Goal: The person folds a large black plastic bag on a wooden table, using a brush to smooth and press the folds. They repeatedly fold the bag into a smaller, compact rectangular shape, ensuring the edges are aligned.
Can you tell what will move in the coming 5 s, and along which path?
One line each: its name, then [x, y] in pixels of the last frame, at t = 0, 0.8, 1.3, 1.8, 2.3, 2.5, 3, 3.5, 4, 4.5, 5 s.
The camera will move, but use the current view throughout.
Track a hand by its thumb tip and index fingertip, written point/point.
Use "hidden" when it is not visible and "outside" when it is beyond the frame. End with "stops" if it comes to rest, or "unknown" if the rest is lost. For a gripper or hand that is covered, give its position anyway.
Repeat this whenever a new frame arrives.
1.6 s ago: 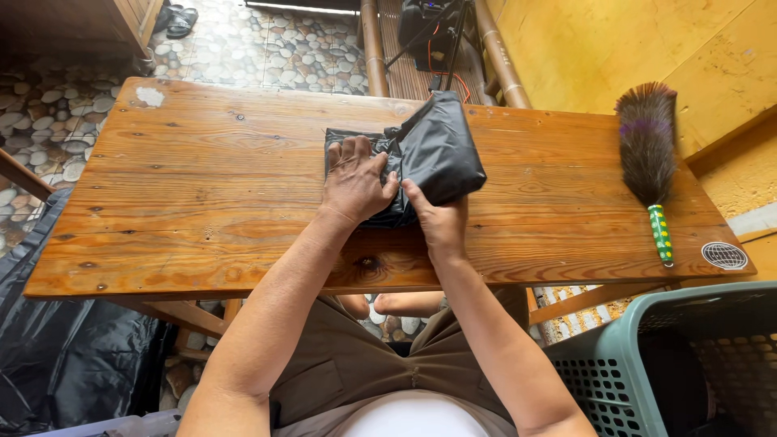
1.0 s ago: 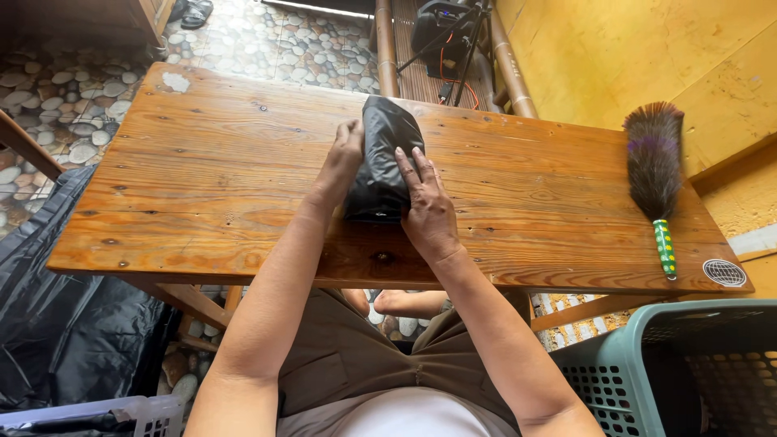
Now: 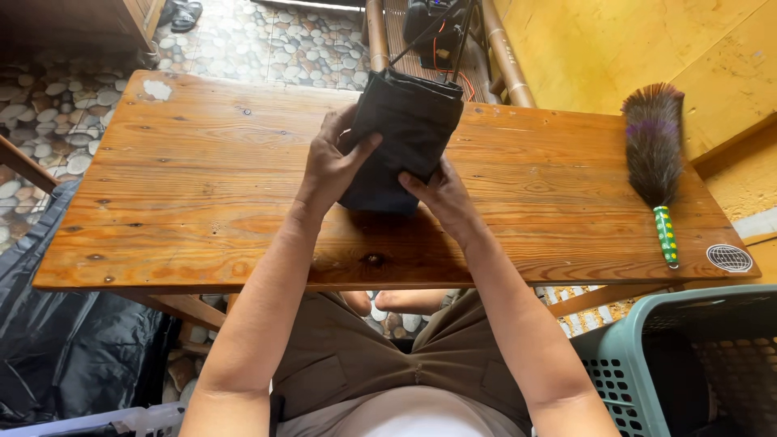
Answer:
folded black plastic bag: [401, 140] [409, 141] [413, 151] [411, 170] [418, 171] [438, 161] [428, 171] [436, 164] [445, 160] [434, 164] [427, 174]
left hand: [380, 133]/[360, 100] [395, 158]/[360, 144] [400, 164]/[373, 145] [411, 173]/[389, 149] [424, 162]/[405, 132] [414, 154]/[387, 121] [398, 131]/[374, 127] [384, 138]/[391, 133] [403, 133]/[408, 124] [375, 125]/[389, 146] [401, 130]/[389, 143]
right hand: [401, 176]/[418, 139] [424, 160]/[485, 101] [432, 161]/[455, 124] [403, 146]/[422, 118] [426, 132]/[445, 134] [472, 117]/[482, 141] [473, 134]/[471, 160] [485, 138]/[480, 162] [498, 141]/[492, 167] [487, 146]/[482, 172] [470, 145]/[469, 175]

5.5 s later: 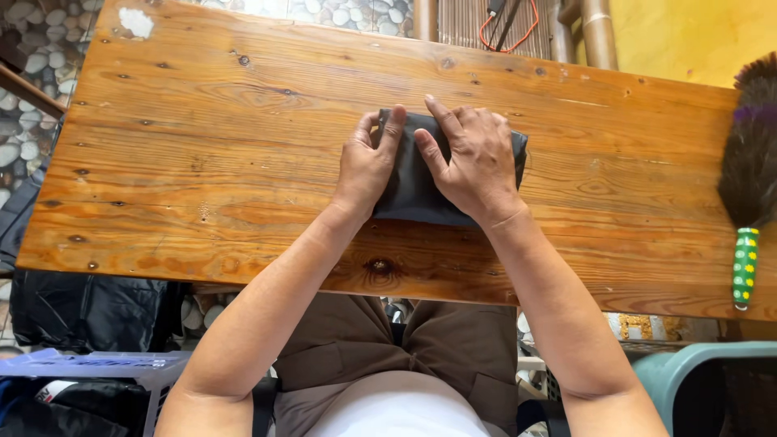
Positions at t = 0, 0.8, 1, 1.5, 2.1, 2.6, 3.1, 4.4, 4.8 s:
folded black plastic bag: [443, 168] [435, 167] [437, 167] [454, 169] [460, 168] [464, 165] [463, 168] [454, 171] [451, 160]
left hand: [407, 110]/[404, 121] [399, 115]/[395, 131] [399, 114]/[396, 131] [422, 139]/[402, 137] [428, 196]/[411, 187] [418, 207]/[401, 204] [418, 206]/[389, 196] [424, 105]/[419, 129] [404, 96]/[405, 124]
right hand: [418, 137]/[429, 101] [440, 112]/[454, 129] [438, 113]/[454, 133] [439, 114]/[453, 127] [452, 113]/[461, 127] [465, 108]/[467, 126] [459, 113]/[464, 128] [464, 108]/[462, 107] [504, 107]/[526, 90]

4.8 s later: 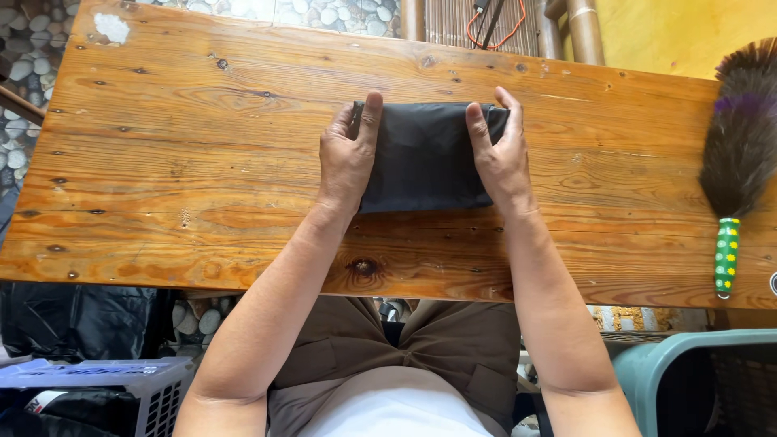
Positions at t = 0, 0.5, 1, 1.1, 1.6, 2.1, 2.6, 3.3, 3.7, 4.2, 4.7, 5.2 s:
folded black plastic bag: [426, 157] [425, 157] [428, 153] [427, 155] [423, 159] [427, 164] [451, 147] [447, 150] [450, 158] [454, 169] stops
left hand: [374, 93]/[378, 121] [372, 97]/[375, 121] [370, 92]/[375, 122] [371, 88]/[374, 122] [378, 96]/[369, 134] [383, 103]/[386, 125] [427, 188]/[407, 170] [409, 182]/[408, 192] [411, 180]/[394, 168] [459, 178]/[424, 114] [457, 178]/[417, 122] [458, 179]/[414, 115]
right hand: [475, 102]/[499, 85] [474, 101]/[480, 132] [503, 98]/[489, 127] [502, 99]/[490, 128] [445, 131]/[473, 75] [393, 114]/[410, 114] [466, 92]/[466, 108] [459, 92]/[468, 118] [438, 98]/[454, 121] [425, 103]/[445, 123] [420, 104]/[440, 121] [414, 107]/[439, 124]

